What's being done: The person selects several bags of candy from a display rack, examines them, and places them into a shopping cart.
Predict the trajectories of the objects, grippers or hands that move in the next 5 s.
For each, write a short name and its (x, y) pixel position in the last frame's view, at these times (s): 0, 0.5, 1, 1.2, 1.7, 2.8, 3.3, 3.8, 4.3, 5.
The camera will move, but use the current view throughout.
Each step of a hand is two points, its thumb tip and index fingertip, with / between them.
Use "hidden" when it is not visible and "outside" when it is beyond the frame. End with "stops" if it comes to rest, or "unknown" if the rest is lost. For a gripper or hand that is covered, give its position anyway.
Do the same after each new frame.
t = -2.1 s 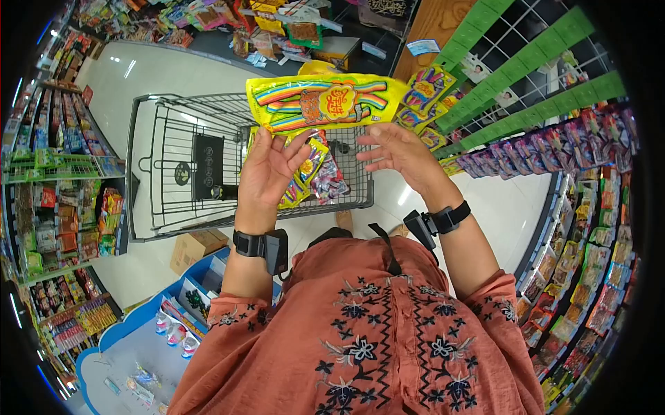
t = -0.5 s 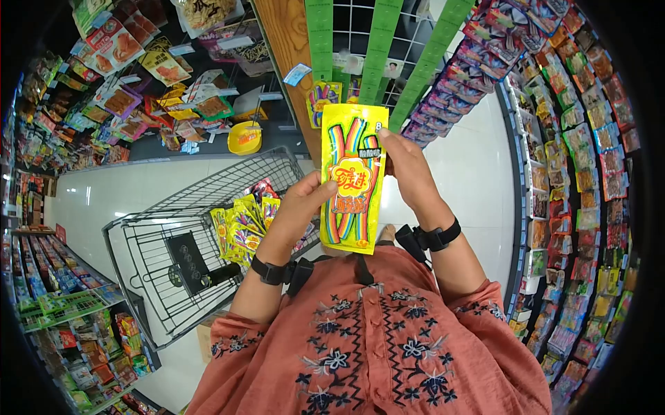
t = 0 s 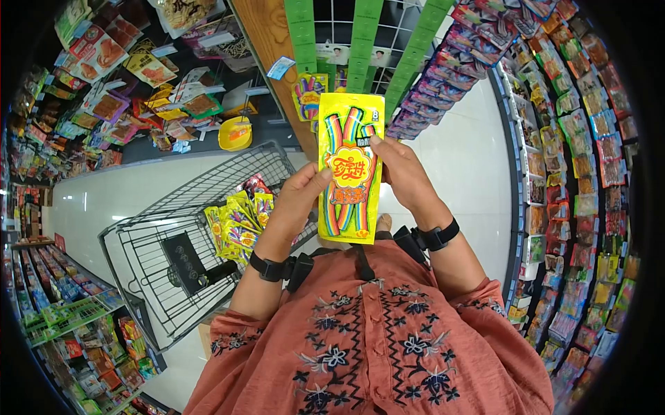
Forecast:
yellow bag of rainbow candy: (349, 168) (317, 151) (333, 150) (340, 147) (372, 137) (439, 118) (422, 116) (424, 129) (416, 155) (419, 154)
left hand: (328, 170)/(338, 168) (327, 145)/(361, 151) (338, 146)/(374, 160) (341, 143)/(380, 159) (377, 136)/(411, 153) (442, 117)/(463, 139) (428, 115)/(443, 130) (404, 122)/(405, 128) (409, 142)/(409, 147) (377, 120)/(374, 113)
right hand: (375, 137)/(358, 146) (350, 231)/(331, 214) (365, 229)/(346, 221) (384, 207)/(364, 206) (440, 152)/(428, 163) (484, 129)/(475, 138) (476, 112)/(463, 119) (450, 100)/(432, 101) (427, 135)/(417, 137) (427, 146)/(419, 148)

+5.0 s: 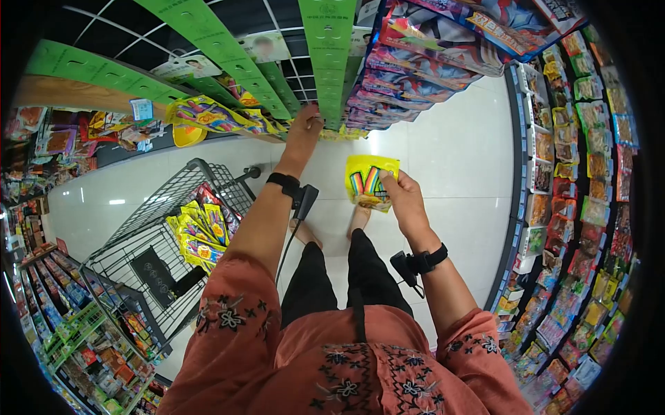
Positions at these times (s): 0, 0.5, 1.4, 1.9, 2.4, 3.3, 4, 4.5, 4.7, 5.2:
yellow bag of rainbow candy: (371, 184) (361, 180) (344, 181) (341, 182) (340, 186) (338, 201) stops
green plastic hanging strip: (329, 52) (325, 64) (336, 84) (336, 87) (337, 94) (344, 107) (327, 107) (329, 114) (328, 116) (340, 124)
left hand: (320, 120)/(317, 109) (329, 135)/(329, 135) (334, 159)/(338, 161) (334, 162)/(339, 159) (335, 164)/(342, 160) (339, 166)/(336, 169) (335, 173)/(337, 174) (337, 178)/(340, 177) stops
right hand: (383, 172)/(373, 173) (374, 170)/(366, 167) (354, 168)/(350, 169) (351, 168)/(346, 170) (350, 173)/(345, 175) (348, 191)/(347, 194) (350, 183)/(345, 187) (350, 183)/(349, 189) stops

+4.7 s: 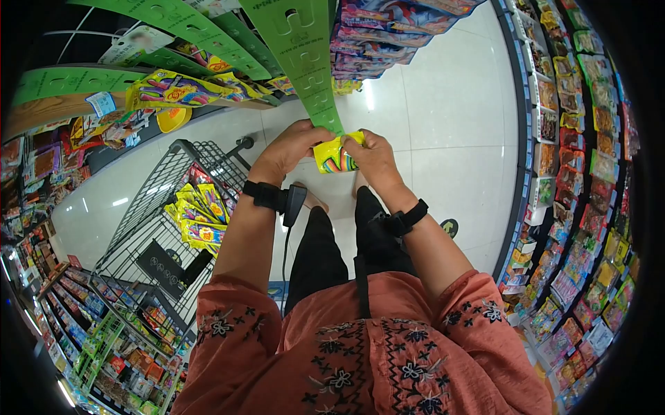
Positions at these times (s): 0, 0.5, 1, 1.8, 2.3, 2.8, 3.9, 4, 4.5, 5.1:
yellow bag of rainbow candy: (336, 155) (336, 156) (338, 153) (324, 97) (324, 79) stops
yellow bag of pink and purple candy: hidden hidden hidden hidden hidden hidden (174, 224) (182, 219) (181, 247) (126, 306)
green plastic hanging strip: (303, 57) (323, 69) (313, 80) hidden hidden hidden hidden hidden hidden hidden
left hand: (330, 134)/(334, 133) (335, 136)/(337, 132) (337, 135)/(337, 128) (296, 125)/(280, 104) (220, 190)/(215, 178) (188, 226)/(194, 221) (192, 232)/(186, 231) (199, 228)/(195, 227) (178, 253)/(181, 251) (91, 296)/(98, 292)
right hand: (347, 139)/(347, 146) (348, 143)/(350, 149) (351, 146)/(352, 149) (339, 98)/(335, 96) (342, 81)/(345, 76) (327, 148)/(327, 148) (263, 212)/(266, 213) (256, 215)/(260, 213) (228, 227)/(229, 225) (149, 324)/(129, 271)

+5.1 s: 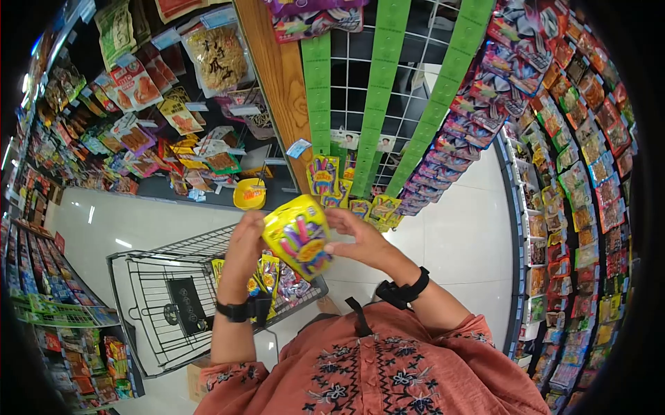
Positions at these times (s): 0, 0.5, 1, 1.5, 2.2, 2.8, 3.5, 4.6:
yellow bag of pink and purple candy: (299, 238) (395, 222) (419, 228) (451, 239) (461, 221) (431, 211) (434, 244) (396, 218)
left hand: (258, 221)/(267, 223) (368, 187)/(376, 189) (401, 201)/(404, 203) (388, 187)/(386, 184) (411, 186)/(409, 193) (417, 209)/(420, 210) (430, 241)/(431, 245) (398, 217)/(420, 223)
right hand: (328, 245)/(326, 218) (405, 216)/(395, 213) (431, 216)/(421, 213) (461, 228)/(453, 228) (476, 206)/(463, 208) (452, 192)/(438, 194) (451, 238)/(443, 236) (423, 233)/(410, 231)

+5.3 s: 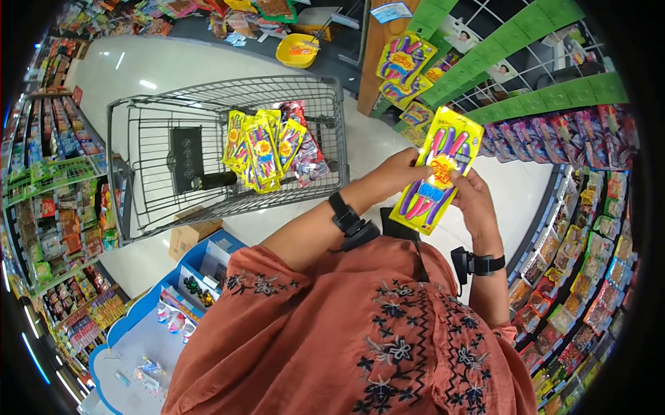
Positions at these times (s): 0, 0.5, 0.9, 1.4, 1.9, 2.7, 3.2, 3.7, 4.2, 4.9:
yellow bag of rainbow candy: (450, 134) (450, 134) (450, 134) (450, 134) (435, 167) (431, 172) (429, 173) (428, 174) (423, 166) hidden
yellow bag of pink and purple candy: (439, 171) (469, 204) (487, 226) (493, 228) (488, 228) (476, 220) (472, 219) (468, 218) (461, 208) (439, 203)
green plastic hanging strip: (540, 98) (540, 98) (540, 98) (529, 106) (532, 128) (527, 132) (528, 136) (525, 133) (524, 130) (519, 131)
left hand: (430, 171)/(424, 166) (443, 139)/(439, 141) (465, 119)/(467, 113) (470, 128)/(453, 123) (473, 135)/(456, 139) (463, 145)/(452, 150) (462, 152)/(456, 150) (461, 148)/(456, 151) (461, 150)/(456, 152) (458, 153)/(455, 157)
right hand: (453, 173)/(446, 165) (476, 208)/(473, 202) (494, 232)/(488, 225) (500, 233)/(494, 226) (496, 230)/(489, 223) (485, 220)/(478, 213) unknown

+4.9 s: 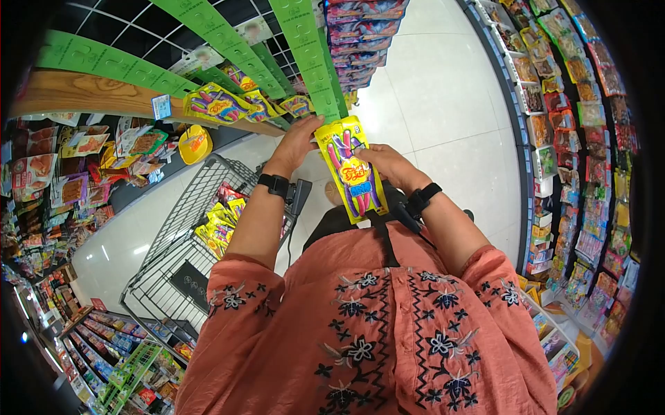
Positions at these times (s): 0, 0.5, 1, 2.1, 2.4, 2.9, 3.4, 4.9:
yellow bag of pink and purple candy: (351, 169) (350, 169) (351, 174) (347, 152) (341, 138) (327, 117) (317, 90) (317, 90)
green plastic hanging strip: (309, 54) (312, 54) (303, 59) (308, 54) (310, 50) (304, 21) (300, 4) (300, 4)
left hand: (320, 116)/(328, 118) (321, 118)/(328, 119) (330, 125)/(332, 128) (324, 112)/(329, 121) (324, 111)/(328, 113) (316, 97)/(318, 100) (288, 110)/(283, 108) (230, 239)/(231, 244)
right hand: (357, 152)/(352, 160) (355, 150)/(350, 158) (353, 152)/(349, 160) (350, 143)/(350, 152) (348, 137)/(354, 138) (369, 132)/(366, 134) (384, 105)/(380, 111) (315, 182)/(325, 187)

